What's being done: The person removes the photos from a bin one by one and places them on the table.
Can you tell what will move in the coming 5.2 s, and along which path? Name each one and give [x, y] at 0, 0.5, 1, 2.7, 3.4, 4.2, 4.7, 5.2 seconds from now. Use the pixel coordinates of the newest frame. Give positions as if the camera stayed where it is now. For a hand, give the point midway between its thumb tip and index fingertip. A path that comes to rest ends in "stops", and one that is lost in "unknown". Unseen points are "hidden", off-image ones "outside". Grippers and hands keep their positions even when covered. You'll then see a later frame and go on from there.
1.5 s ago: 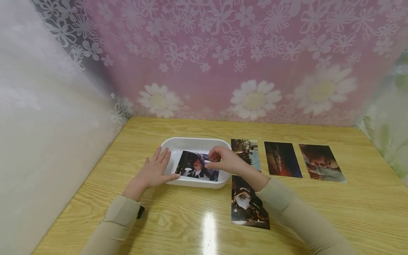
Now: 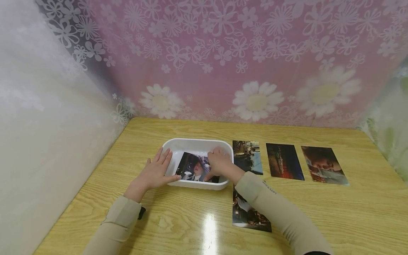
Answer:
photo of a woman in a purple hat: [199, 168] [198, 166] [198, 162] [300, 207] [298, 212] stops
right hand: [212, 171] [210, 161] [211, 152] [319, 219] [317, 219] [304, 199] [256, 172] [215, 160]

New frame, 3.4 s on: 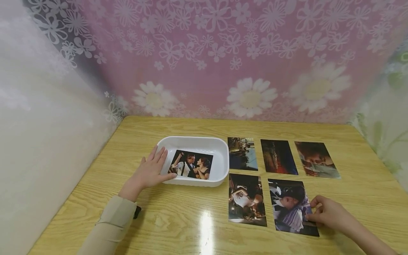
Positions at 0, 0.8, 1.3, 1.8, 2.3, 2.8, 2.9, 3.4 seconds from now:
right hand: [311, 212] [298, 193] [251, 168] [211, 157] [203, 167] [204, 166] [205, 167] [204, 163]

